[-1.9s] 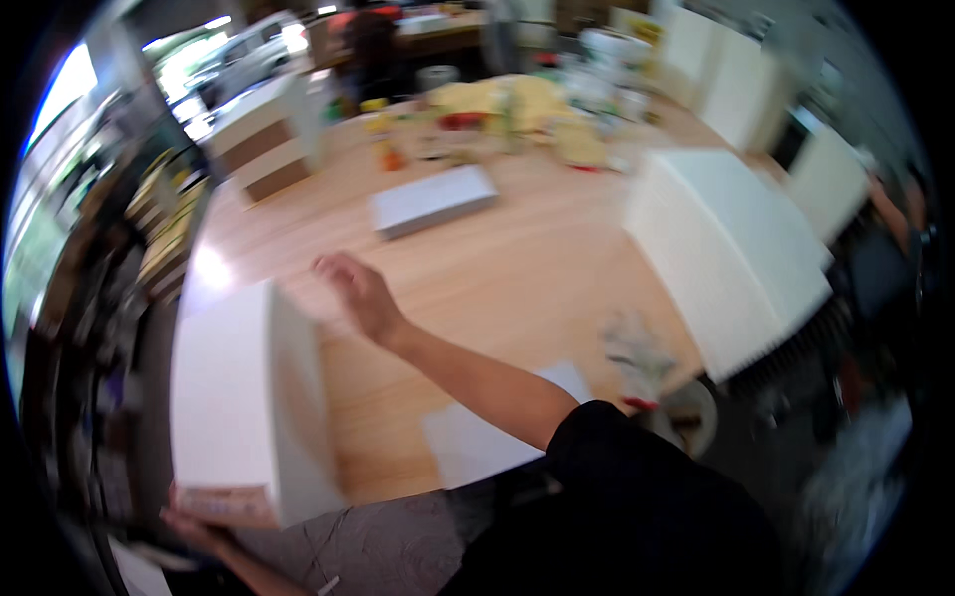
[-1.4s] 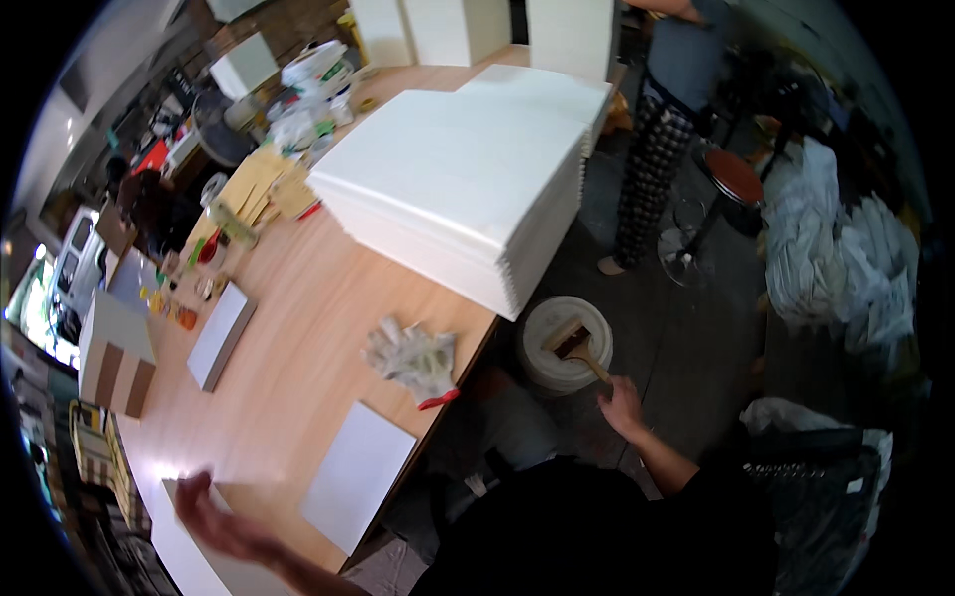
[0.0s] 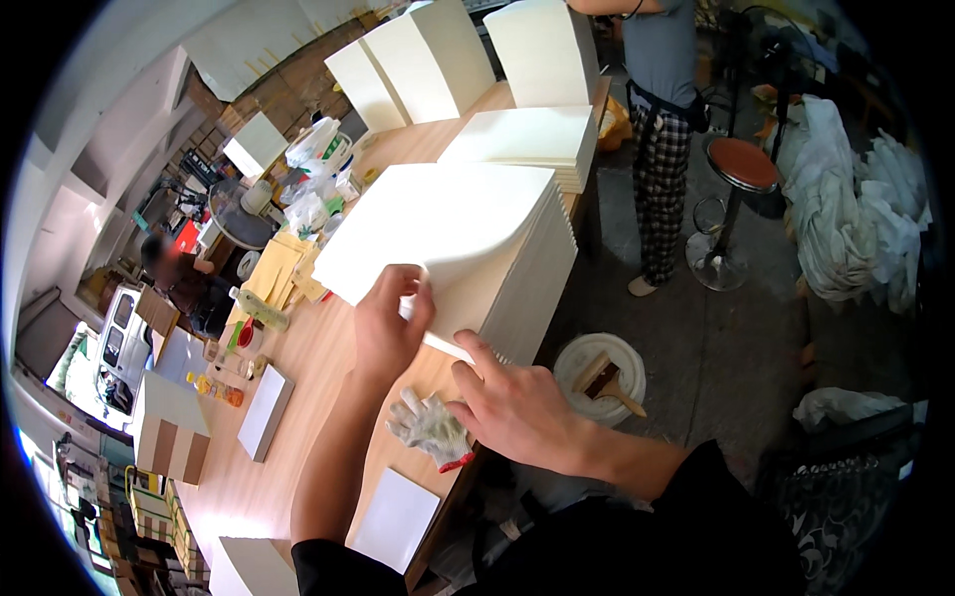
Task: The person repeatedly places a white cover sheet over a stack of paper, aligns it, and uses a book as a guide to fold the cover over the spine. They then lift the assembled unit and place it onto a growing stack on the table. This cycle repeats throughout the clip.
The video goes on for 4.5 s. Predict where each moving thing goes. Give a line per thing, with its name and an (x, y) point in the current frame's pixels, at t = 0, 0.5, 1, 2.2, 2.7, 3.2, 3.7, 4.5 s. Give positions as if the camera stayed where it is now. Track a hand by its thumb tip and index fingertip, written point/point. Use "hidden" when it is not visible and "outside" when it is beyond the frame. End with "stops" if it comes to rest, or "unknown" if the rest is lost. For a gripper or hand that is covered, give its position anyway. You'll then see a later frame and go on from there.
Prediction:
cream paper pad: (436, 226) (399, 218) (322, 423) (353, 474) (342, 483) (348, 479) (342, 483) (338, 482)
left hand: (431, 299)/(423, 281) (340, 298)/(340, 288) (238, 510)/(245, 480) (382, 581)/(363, 572) (391, 585)/(362, 570) unknown
right hand: (459, 406)/(476, 383) (458, 403)/(469, 376) (391, 423)/(370, 397) (394, 450)/(399, 446) (397, 456)/(396, 445) (399, 457)/(394, 445) (401, 454)/(396, 443) (403, 460)/(403, 449)

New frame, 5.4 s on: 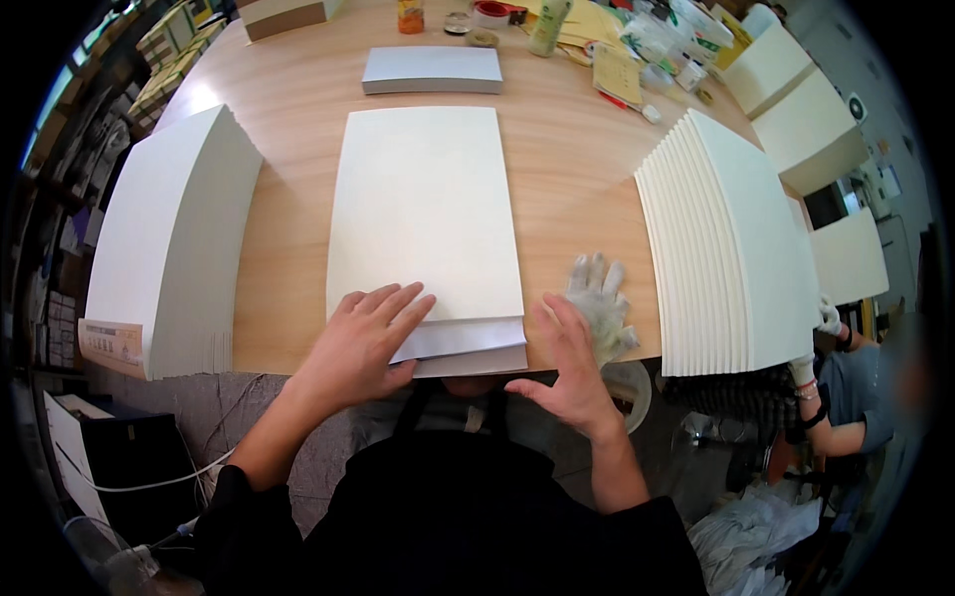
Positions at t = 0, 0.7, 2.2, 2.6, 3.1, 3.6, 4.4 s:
brown printed cover sheet with white back: (455, 340) (436, 301) (427, 343) (427, 340) (428, 338) (425, 331) (441, 298)
left hand: (407, 365)/(428, 297) (392, 298)/(370, 288) (341, 364)/(344, 350) (344, 361)/(346, 350) (339, 359)/(343, 349) (357, 341)/(357, 315) (405, 291)/(460, 256)
right hand: (513, 384)/(537, 305) (499, 285)/(521, 289) (521, 354)/(519, 342) (523, 352)/(522, 342) (520, 352)/(519, 342) (498, 337)/(506, 311) (520, 269)/(528, 261)

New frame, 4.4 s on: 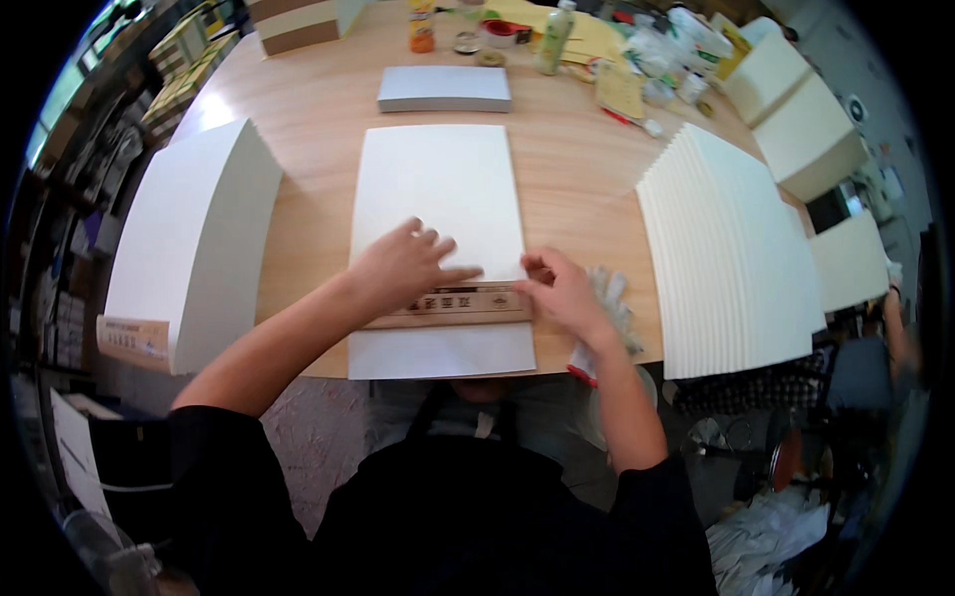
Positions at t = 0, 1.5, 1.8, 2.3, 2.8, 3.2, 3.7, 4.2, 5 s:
cream paper pad: (437, 216) (438, 216) (434, 188) (227, 190) (160, 257) (167, 218) stops
cream paper pad: (754, 238) (754, 238) (754, 238) (754, 238) (754, 238) (754, 238) (754, 238) (764, 258) (772, 230)
brown printed cover sheet with white back: (451, 307) (456, 308) (447, 272) (167, 312) (139, 345) (130, 342) stops
white work glove with red cuff: (609, 316) (594, 298) (588, 302) (600, 309) stops
left hand: (416, 301)/(468, 268) (426, 319)/(457, 284) (410, 272)/(414, 261) (147, 295)/(135, 276) (132, 353)/(115, 319) (111, 361)/(100, 326) (654, 246)/(687, 222) (734, 308)/(744, 300) (768, 261)/(748, 252)
right hand: (525, 279)/(532, 272) (588, 310)/(586, 299) (587, 248)/(580, 250) (314, 163)/(304, 151) (195, 223)/(214, 221) (311, 273)/(310, 270) (547, 388)/(537, 378) (683, 381)/(695, 369) (689, 357)/(747, 341)

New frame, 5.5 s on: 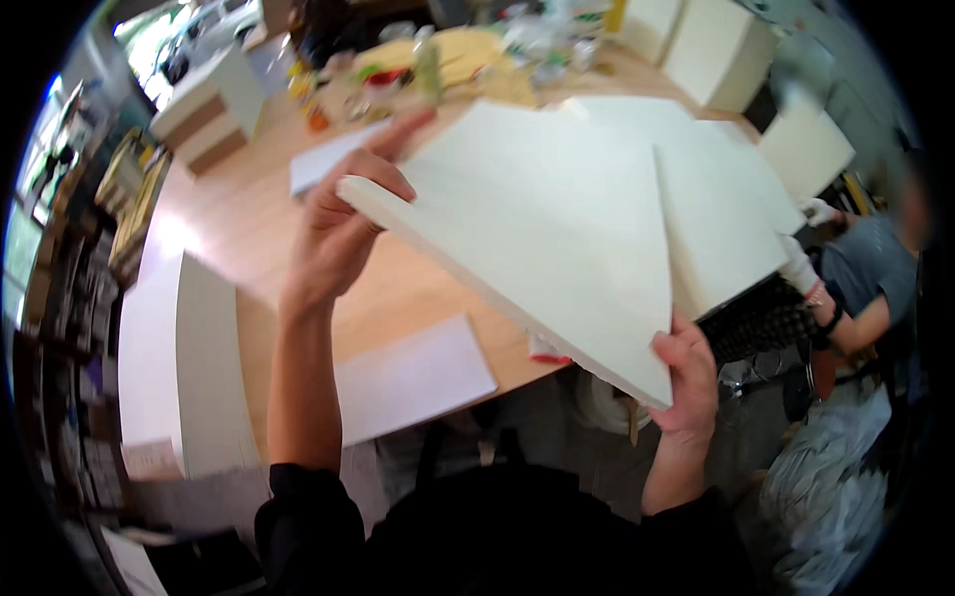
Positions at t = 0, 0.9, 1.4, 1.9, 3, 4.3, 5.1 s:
cream paper pad: (545, 231) (377, 286) (372, 286) (374, 286) (379, 286) (370, 278) (371, 275)
brown printed cover sheet with white back: (413, 378) (413, 378) (413, 378) (413, 378) (413, 378) (410, 358) (413, 354)
white work glove with red cuff: (546, 350) (546, 350) (546, 350) (546, 350) (546, 350) (546, 350) (525, 303)
left hand: (397, 204)/(404, 188) (325, 335)/(329, 349) (336, 406)/(323, 386) (337, 414)/(323, 386) (335, 412)/(317, 384) (369, 372)/(350, 366) (391, 348)/(465, 316)
right hand: (678, 327)/(634, 290) (477, 298)/(478, 284) (481, 299)/(482, 296) (476, 311)/(479, 299) (475, 308)/(478, 298) (455, 331)/(471, 324) (537, 305)/(534, 292)

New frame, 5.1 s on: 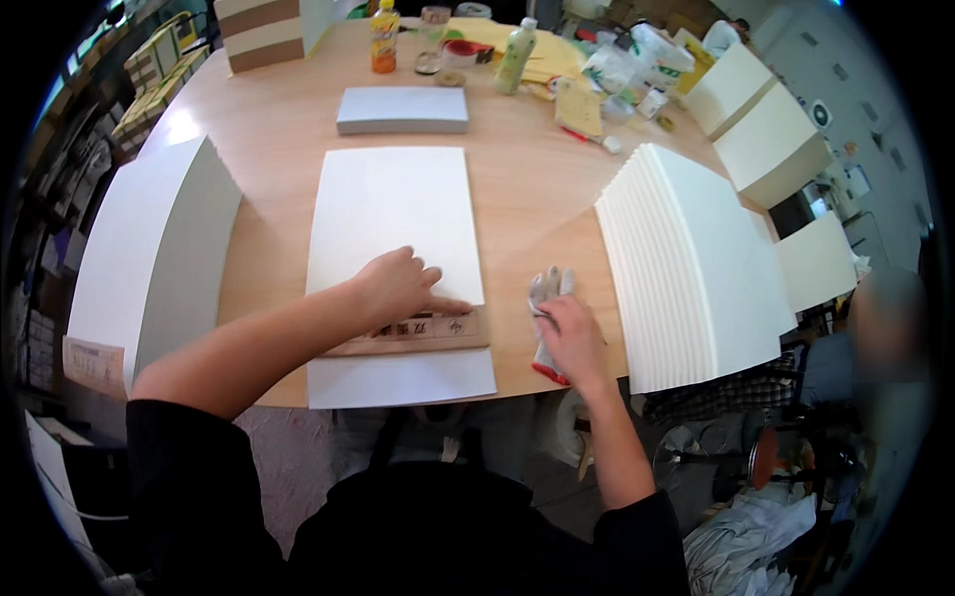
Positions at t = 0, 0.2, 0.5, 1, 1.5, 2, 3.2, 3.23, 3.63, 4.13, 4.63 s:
cream paper pad: (395, 238) (395, 238) (395, 238) (395, 238) (408, 233) (375, 182) (131, 261) (126, 258) (129, 244) stops
cream paper pad: (719, 250) (719, 250) (719, 250) (719, 250) (719, 250) (719, 250) (719, 250) (719, 250) (719, 250) (719, 250) (732, 278)
brown printed cover sheet with white back: (410, 331) (408, 334) (414, 339) (400, 334) (408, 317) hidden (122, 351) (119, 357) (91, 363) stops
white work glove with red cuff: (551, 316) (500, 330) (410, 341) (525, 326) (581, 322) (570, 334) stops
left hand: (387, 318)/(473, 309) (378, 326)/(464, 314) (408, 316)/(471, 312) (388, 317)/(466, 311) (354, 344)/(371, 310) (302, 214)/(302, 216) (90, 370)/(81, 341) (89, 368)/(81, 340) (65, 318)/(75, 240) (705, 338)/(726, 327) (694, 325)/(715, 320)
right hand: (547, 320)/(548, 307) (508, 343)/(506, 332) (398, 377)/(386, 361) (511, 355)/(509, 347) (536, 322)/(539, 316) (494, 242)/(475, 250) (170, 229)/(185, 228) (176, 228)/(189, 228) (376, 403)/(368, 399) (603, 429)/(596, 419) (632, 389)/(668, 374)

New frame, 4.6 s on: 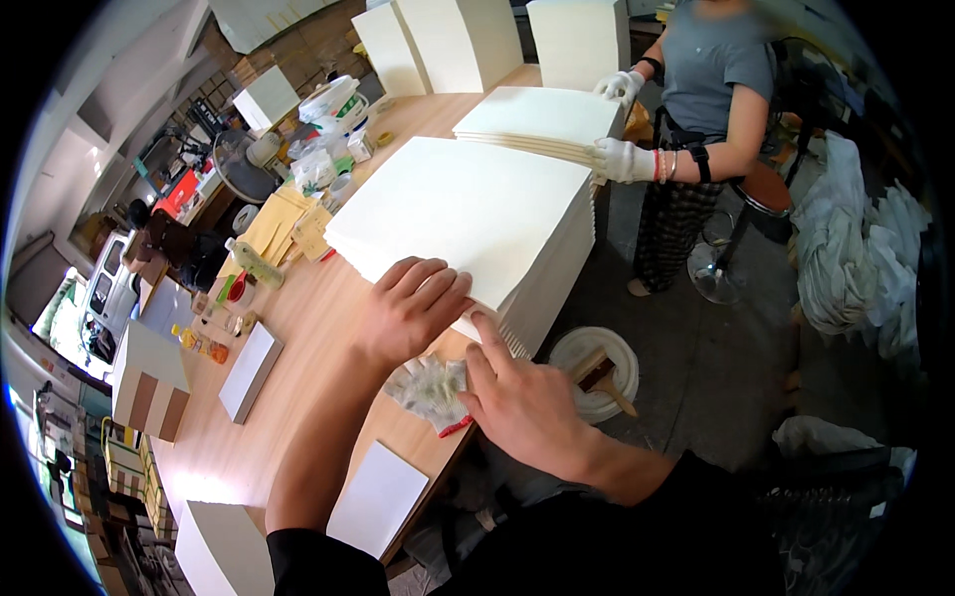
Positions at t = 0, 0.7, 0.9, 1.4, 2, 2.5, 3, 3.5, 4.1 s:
cream paper pad: (466, 212) (419, 195) (371, 270) (311, 414) (324, 449) stops
brown printed cover sheet with white back: (378, 499) (378, 499) (378, 499) (378, 499) (378, 499) (378, 499) (378, 499) (378, 499) (405, 501)
left hand: (463, 298)/(464, 278) (364, 247)/(364, 241) (295, 310)/(294, 292) (272, 487)/(292, 481) (315, 513)/(326, 520) (367, 560)/(344, 547) (366, 562)/(343, 547) (366, 539)/(328, 522) (388, 543)/(345, 502)
right hand: (474, 398)/(482, 359) (475, 383)/(478, 350) (564, 290)/(481, 332) (387, 399)/(372, 388) (383, 424)/(388, 412) (391, 428)/(393, 419) (387, 433)/(386, 424) (396, 419)/(392, 411) (435, 487)/(388, 462)

